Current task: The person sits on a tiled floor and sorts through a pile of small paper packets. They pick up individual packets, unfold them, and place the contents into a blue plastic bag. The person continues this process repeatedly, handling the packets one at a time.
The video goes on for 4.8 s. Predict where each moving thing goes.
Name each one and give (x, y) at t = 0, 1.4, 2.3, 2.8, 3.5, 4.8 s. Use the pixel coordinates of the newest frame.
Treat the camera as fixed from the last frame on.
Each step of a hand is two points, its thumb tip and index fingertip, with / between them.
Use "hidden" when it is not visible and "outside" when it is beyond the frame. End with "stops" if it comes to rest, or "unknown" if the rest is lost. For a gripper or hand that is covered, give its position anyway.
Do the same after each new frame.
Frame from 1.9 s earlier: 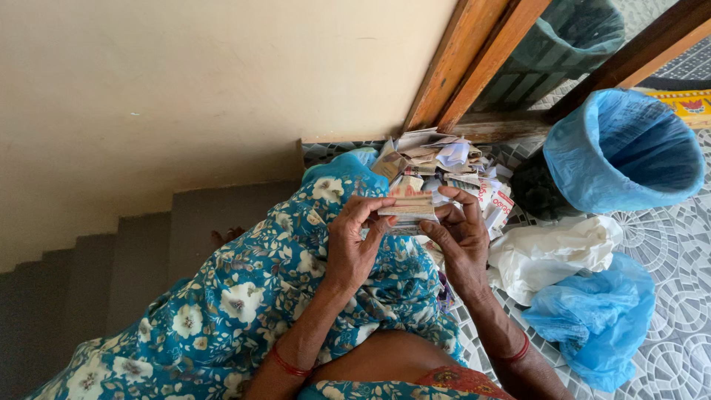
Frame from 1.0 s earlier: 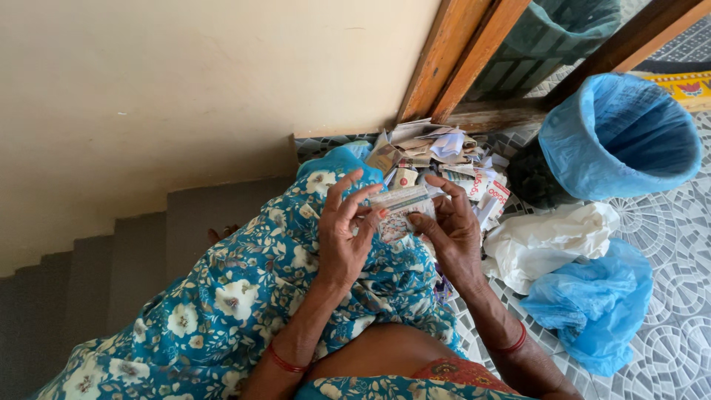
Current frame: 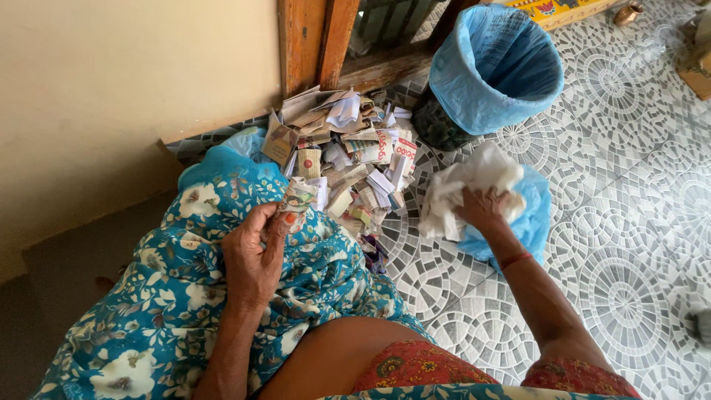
folded grey newspaper packet: (297, 201) (310, 202) (497, 172) hidden hidden hidden
white plastic bag: (469, 187) (497, 274) stops
crumpled blue plastic bag: (522, 222) (556, 276) stops
bin with blue liner: (492, 71) (515, 153) (504, 148) stops
folded white paper slip: (380, 181) (380, 181) (380, 181) (380, 181) (383, 188) (297, 231)
left hand: (289, 216)/(288, 210) (298, 219)/(300, 215) (278, 285)/(287, 254) (227, 332)/(259, 282) (293, 219)/(310, 215) (295, 234)/(306, 227)
right hand: (454, 209)/(459, 200) (437, 200)/(458, 158) (506, 159)/(511, 152) (395, 191)/(399, 179) (393, 182)/(397, 179) (327, 219)/(333, 209)

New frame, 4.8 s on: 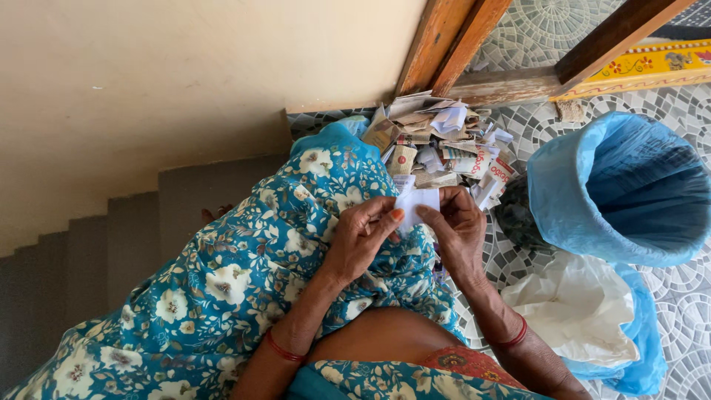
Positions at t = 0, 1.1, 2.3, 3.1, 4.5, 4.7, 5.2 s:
folded white paper slip: (417, 206) (524, 164) hidden hidden hidden hidden hidden
folded white paper slip: hidden (476, 206) (466, 212) (409, 209) (496, 184) (627, 174) hidden
right hand: (422, 210)/(430, 203) (503, 181)/(510, 175) (468, 204)/(471, 192) (435, 197)/(432, 202) (502, 189)/(497, 190) (635, 171)/(646, 172) (473, 209)/(487, 204)

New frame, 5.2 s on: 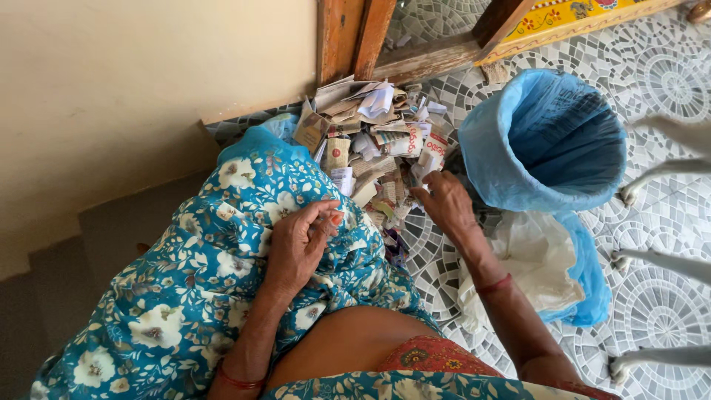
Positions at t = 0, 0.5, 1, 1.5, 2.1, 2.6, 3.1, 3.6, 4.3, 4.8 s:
folded white paper slip: (424, 171) (412, 185) (397, 184) (191, 281) (200, 273) (229, 259) (219, 278) (216, 296) (188, 304) (195, 311)
left hand: (332, 218)/(337, 202) (331, 218)/(336, 201) (332, 218)/(337, 201) (336, 224)/(336, 214) (331, 222)/(332, 222) (322, 215)/(325, 218) (323, 218)/(321, 221) (308, 218)/(323, 213) (320, 216)/(322, 211) (317, 213)/(320, 215)
right hand: (416, 191)/(428, 184) (429, 178)/(437, 184) (428, 178)/(424, 176) (354, 211)/(344, 204) (351, 209)/(354, 198) (354, 205)/(359, 204) (348, 209)/(353, 205) (353, 216)/(343, 211) (341, 214)/(338, 205) (338, 211)/(335, 209)

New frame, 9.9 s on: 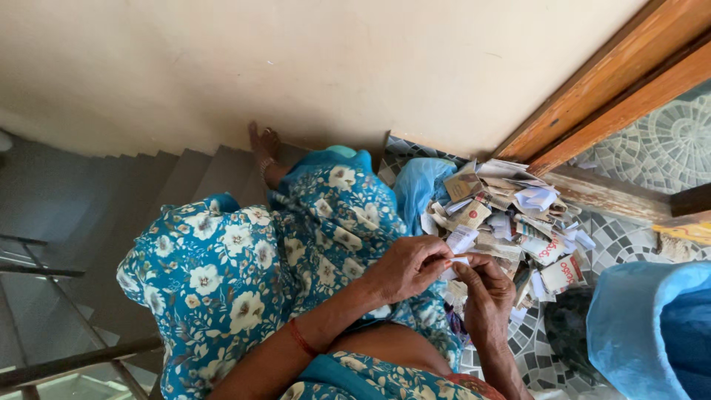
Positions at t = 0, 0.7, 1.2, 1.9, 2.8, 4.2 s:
folded white paper slip: (455, 266) (450, 275) (442, 277) (490, 275) (590, 314) hidden
newspaper packet with red lettering: (561, 273) (561, 273) (561, 273) (561, 273) (561, 273) (594, 272)
left hand: (450, 265)/(447, 257) (445, 271)/(443, 267) (438, 273)/(437, 272) (380, 223)/(365, 188) (390, 205)/(379, 179) (381, 281)/(379, 281)
right hand: (461, 267)/(459, 261) (450, 277)/(450, 273) (446, 276)/(440, 273) (499, 277)/(496, 270) (603, 319)/(603, 315) (587, 277)/(616, 274)

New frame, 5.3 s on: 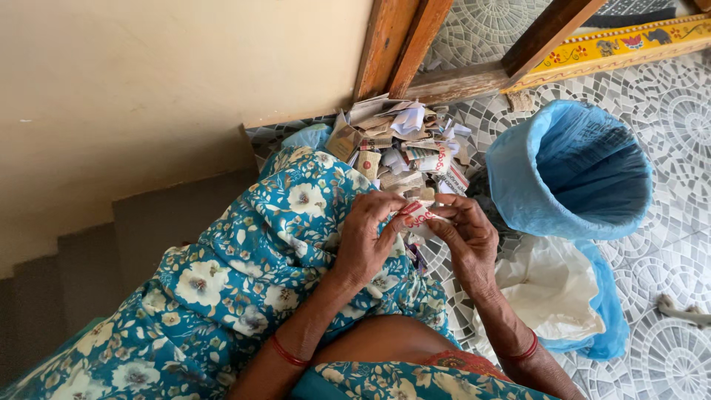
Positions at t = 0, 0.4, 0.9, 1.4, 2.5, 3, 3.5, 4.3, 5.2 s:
newspaper packet with red lettering: (416, 214) (414, 216) (417, 217) (411, 214) (515, 178) hidden hidden hidden hidden
long newspaper packet with red lettering: (429, 159) (429, 159) (429, 159) (429, 159) (429, 159) (429, 159) (429, 161) (425, 168) (396, 205)
left hand: (407, 216)/(403, 204) (397, 212)/(402, 208) (411, 224)/(410, 213) (402, 223)/(404, 219) (405, 226)/(404, 213) (405, 224)/(403, 211) (401, 225)/(400, 214) (396, 222)/(395, 205) (385, 215)/(384, 197)
right hand: (435, 222)/(441, 198) (429, 223)/(428, 204) (422, 225)/(422, 214) (412, 222)/(413, 218) (531, 179)/(532, 171) (530, 173)/(530, 168) (449, 165)/(456, 155) (449, 167)/(444, 166) (414, 217)/(399, 213)

